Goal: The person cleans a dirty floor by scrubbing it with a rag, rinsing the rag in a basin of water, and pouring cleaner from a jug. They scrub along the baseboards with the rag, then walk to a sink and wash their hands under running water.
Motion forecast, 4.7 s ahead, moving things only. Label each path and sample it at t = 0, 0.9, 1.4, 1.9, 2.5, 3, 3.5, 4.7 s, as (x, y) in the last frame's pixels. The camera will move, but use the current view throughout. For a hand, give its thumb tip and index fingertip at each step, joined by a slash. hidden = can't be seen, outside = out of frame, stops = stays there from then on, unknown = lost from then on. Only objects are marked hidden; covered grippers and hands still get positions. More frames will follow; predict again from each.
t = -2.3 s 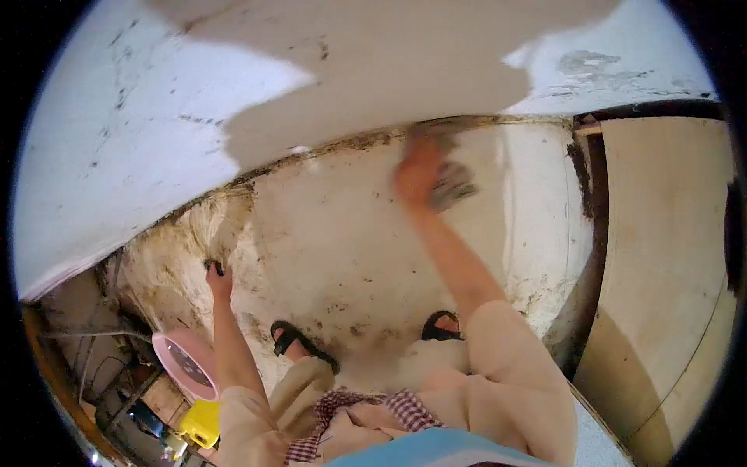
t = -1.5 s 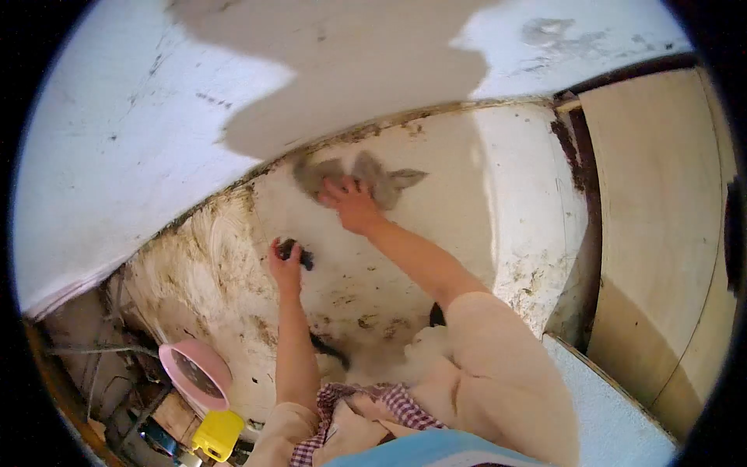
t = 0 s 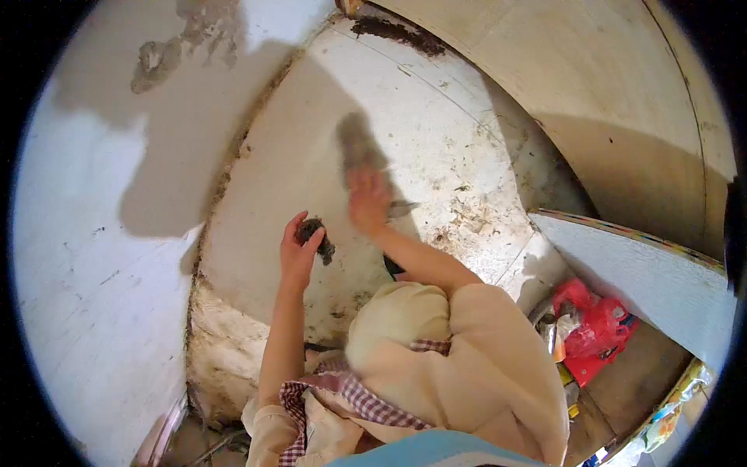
gray-brown cloth rag: (366, 163) (322, 207) stops
dark steel wool scourer: (314, 237) (442, 121) (520, 143) (494, 112) (517, 137) (446, 133) (463, 170) (464, 152)
left hand: (321, 229)/(309, 213) (319, 216)/(304, 191) (320, 215)/(307, 192) (318, 215)/(307, 191) stops
right hand: (358, 195)/(357, 172) (429, 153)/(433, 134) (510, 144)/(513, 137) (490, 116)/(495, 113) (513, 140)/(515, 145) (464, 135)/(467, 134) (462, 170)/(467, 170) (453, 168)/(460, 157)

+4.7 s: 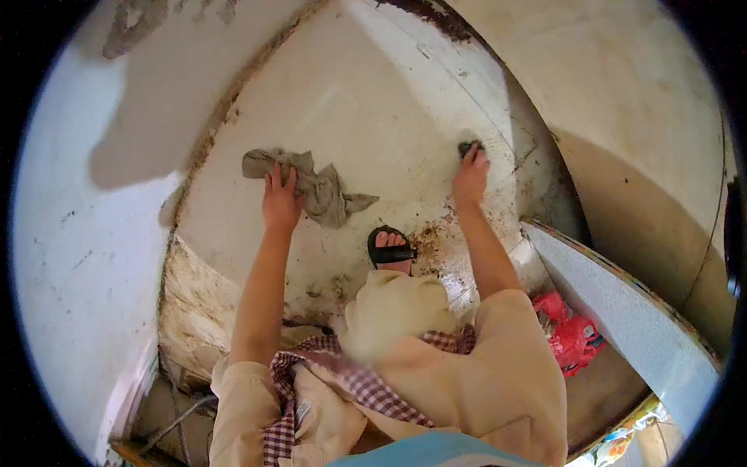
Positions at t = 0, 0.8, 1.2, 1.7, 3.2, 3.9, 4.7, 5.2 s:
gray-brown cloth rag: (307, 184) (305, 182) (304, 181) (303, 177) stops
dark steel wool scourer: (470, 149) (454, 90) (423, 73) (460, 52) (398, 20) outside outside outside
left hand: (301, 198)/(294, 169) (300, 196)/(293, 167) (300, 195)/(294, 165) (303, 195)/(292, 167) (306, 182)/(257, 145) stops
right hand: (456, 164)/(465, 154) (449, 106)/(456, 96) (450, 77)/(453, 66) (452, 68)/(453, 55) (408, 8)/(412, 9) (392, 2)/(400, 1) (385, 5)/outside (344, 3)/outside

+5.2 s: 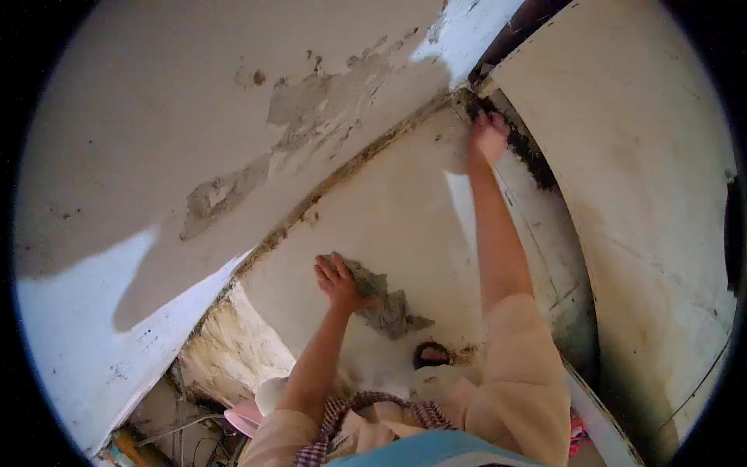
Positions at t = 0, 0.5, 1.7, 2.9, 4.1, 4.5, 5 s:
gray-brown cloth rag: (377, 299) (376, 298) (343, 308) (372, 305) (375, 297) stops
dark steel wool scourer: (481, 111) (407, 147) (264, 272) (513, 153) (496, 121) (494, 137) (493, 110)
right hand: (449, 125)/(454, 118) (425, 137)/(429, 126) (277, 277)/(269, 271) (502, 146)/(507, 148) (494, 126)/(496, 126) (492, 132)/(495, 131) (485, 113)/(487, 112)

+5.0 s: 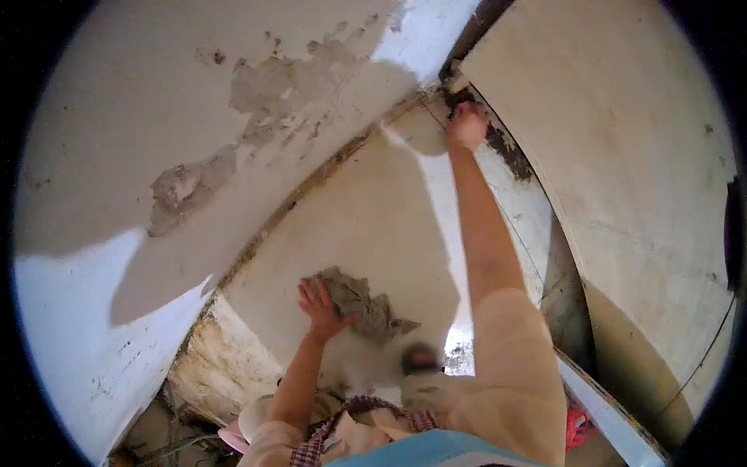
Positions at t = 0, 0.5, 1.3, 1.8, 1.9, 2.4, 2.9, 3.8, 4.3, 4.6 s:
gray-brown cloth rag: (360, 304) (356, 313) (349, 332) (478, 235) (511, 243) (425, 201) (427, 157) (429, 152) (336, 252) (479, 233)
dark steel wool scourer: (463, 106) (482, 123) (304, 303) (324, 318) (326, 316) (327, 317) (328, 318) (326, 319) (325, 321) (301, 328)
right hand: (455, 110)/(458, 109) (482, 136)/(487, 132) (341, 329)/(338, 308) (478, 236)/(481, 220) (518, 228)/(534, 215) (437, 217)/(434, 195) (401, 166)/(407, 139) (428, 123)/(440, 99) (349, 248)/(332, 236) (480, 221)/(496, 209)

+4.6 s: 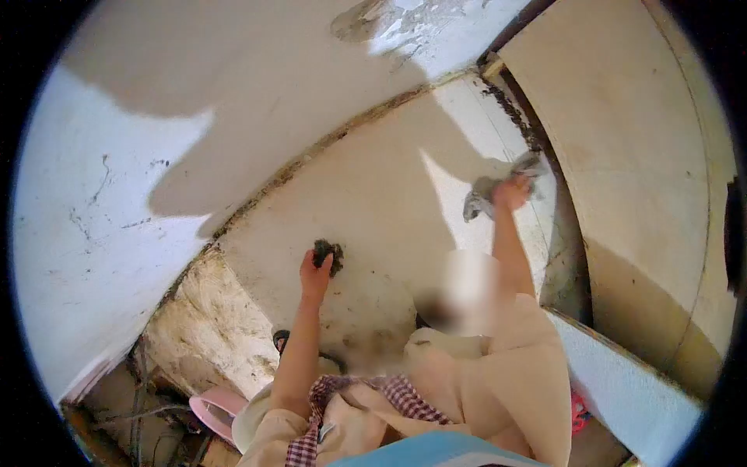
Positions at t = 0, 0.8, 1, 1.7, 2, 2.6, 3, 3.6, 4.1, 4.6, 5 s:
gray-brown cloth rag: (500, 189) (367, 229) (367, 229) (372, 225) (372, 227) (371, 225) (372, 225) (374, 239) stops
dark steel wool scourer: (327, 256) (431, 205) (480, 181) (535, 193) (535, 149) (529, 133) (524, 129) (496, 139) (426, 199) (278, 276) (331, 276)
left hand: (331, 255)/(321, 251) (426, 211)/(426, 208) (427, 218)/(413, 201) (391, 242)/(369, 214) (391, 244)/(367, 215) (391, 244)/(368, 215) (392, 244)/(367, 214) (357, 255)/(349, 236) (284, 417)/(277, 410) (386, 424)/(382, 423) (386, 449)/(380, 450)
right hand: (502, 178)/(515, 171) (435, 229)/(434, 187) (492, 189)/(490, 165) (533, 196)/(538, 186) (533, 151)/(536, 151) (529, 140)/(530, 141) (522, 136)/(524, 140) (488, 139)/(489, 133) (424, 202)/(419, 194) (280, 278)/(272, 277) (330, 279)/(320, 274)

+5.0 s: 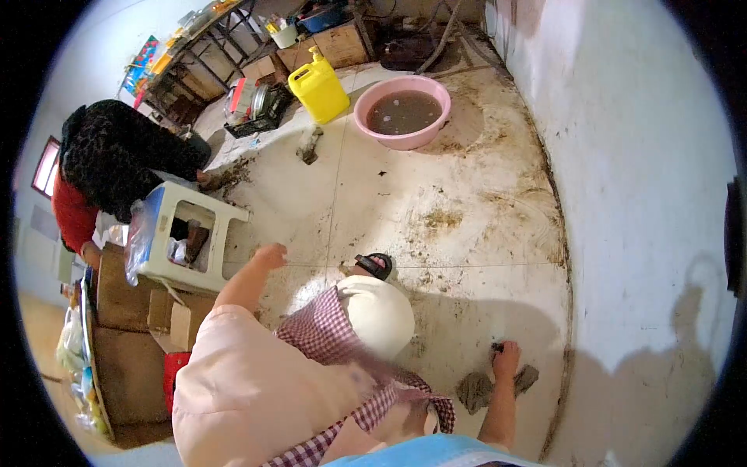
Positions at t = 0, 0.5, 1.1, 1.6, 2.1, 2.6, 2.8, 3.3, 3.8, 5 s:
dark steel wool scourer: (497, 351) (483, 309) (465, 276) (480, 309) (470, 445) hidden hidden hidden hidden hidden
yellow detergent jug with pump: (319, 90) (319, 90) (322, 88) (327, 153) (479, 342) (474, 461) outside (467, 456) (467, 438) (465, 437)
left hand: (284, 264)/(283, 254) (302, 99)/(293, 90) (308, 77)/(303, 76) (310, 140)/(307, 136) (459, 354)/(468, 346) outside outside (461, 465)/(467, 464) stops
right hand: (497, 351)/(503, 344) (484, 305)/(487, 300) (465, 273)/(469, 268) (481, 308)/(486, 305) (475, 443)/(479, 446) outside outside outside outside outside

